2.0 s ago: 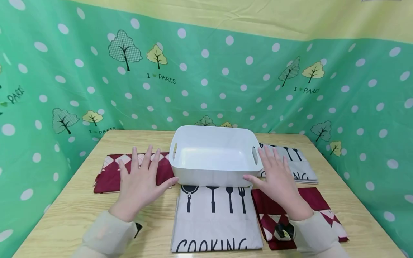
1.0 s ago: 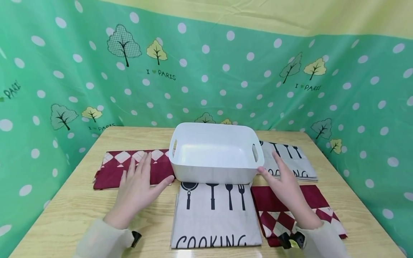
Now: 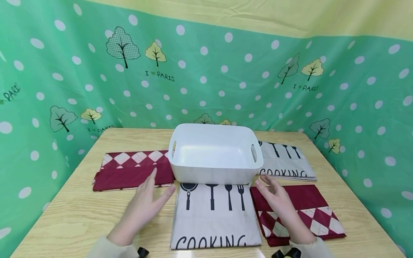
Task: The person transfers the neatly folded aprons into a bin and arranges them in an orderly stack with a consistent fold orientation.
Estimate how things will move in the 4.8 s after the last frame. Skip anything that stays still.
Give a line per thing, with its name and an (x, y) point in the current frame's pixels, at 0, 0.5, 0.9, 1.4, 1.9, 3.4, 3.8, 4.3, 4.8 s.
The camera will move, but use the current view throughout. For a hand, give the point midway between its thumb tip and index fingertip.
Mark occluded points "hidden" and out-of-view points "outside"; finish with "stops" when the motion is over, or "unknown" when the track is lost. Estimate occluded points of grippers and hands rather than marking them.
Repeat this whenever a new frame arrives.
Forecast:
left hand: (160, 177) (163, 184) (168, 187) (169, 188) (173, 192) (171, 202) (173, 206) (176, 204) (176, 203)
right hand: (259, 178) (255, 186) (251, 190) (248, 191) (247, 192) (244, 206) (243, 207) (244, 204) (245, 200)

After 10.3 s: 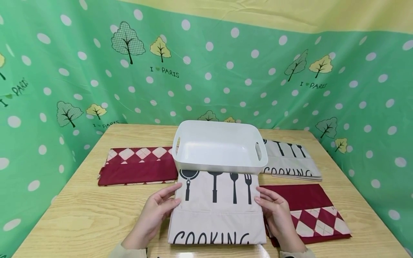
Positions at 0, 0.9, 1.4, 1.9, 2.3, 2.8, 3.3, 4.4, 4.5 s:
folded white COOKING apron: (217, 205) (217, 203) (217, 203) (217, 200) (217, 194) (217, 184) (219, 174) (219, 164) (219, 164)
left hand: (178, 194) (177, 192) (177, 190) (176, 186) (176, 182) (174, 171) (176, 161) (177, 152) (176, 151)
right hand: (255, 194) (257, 193) (257, 192) (258, 187) (258, 183) (257, 173) (260, 162) (259, 152) (259, 151)

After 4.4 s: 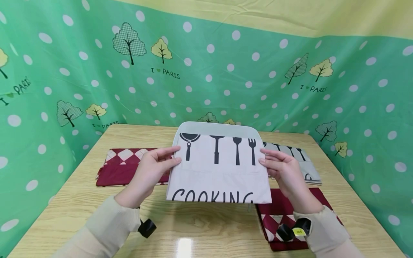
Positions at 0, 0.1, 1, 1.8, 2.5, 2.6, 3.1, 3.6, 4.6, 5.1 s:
folded white COOKING apron: (219, 166) (219, 165) (218, 159) (219, 150) (218, 146) (218, 146) (219, 145) (218, 145) (218, 156) (218, 156)
left hand: (176, 153) (176, 152) (177, 146) (181, 136) (181, 133) (181, 133) stops
right hand: (259, 154) (259, 153) (256, 147) (256, 137) (252, 135) stops

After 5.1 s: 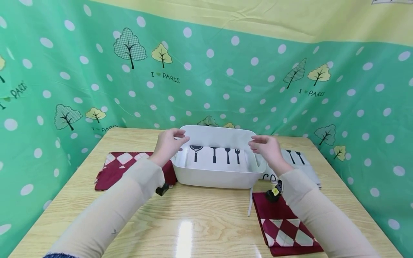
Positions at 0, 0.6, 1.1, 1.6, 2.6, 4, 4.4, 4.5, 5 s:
left hand: (184, 134) (185, 133) (192, 138) (199, 144) (206, 160) (217, 175) (218, 179) (219, 179) (220, 182)
right hand: (250, 140) (253, 139) (256, 146) (259, 150) (277, 157) (297, 177) (304, 180) (306, 181) (310, 187)

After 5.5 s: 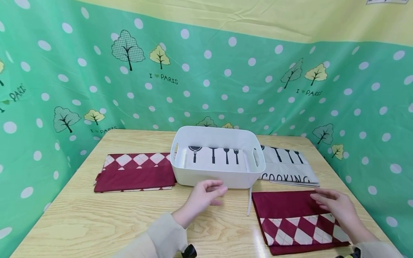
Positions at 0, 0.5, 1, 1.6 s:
left hand: (223, 187) (226, 192) (232, 194) (239, 201)
right hand: (314, 191) (320, 195) (324, 199) (323, 205)

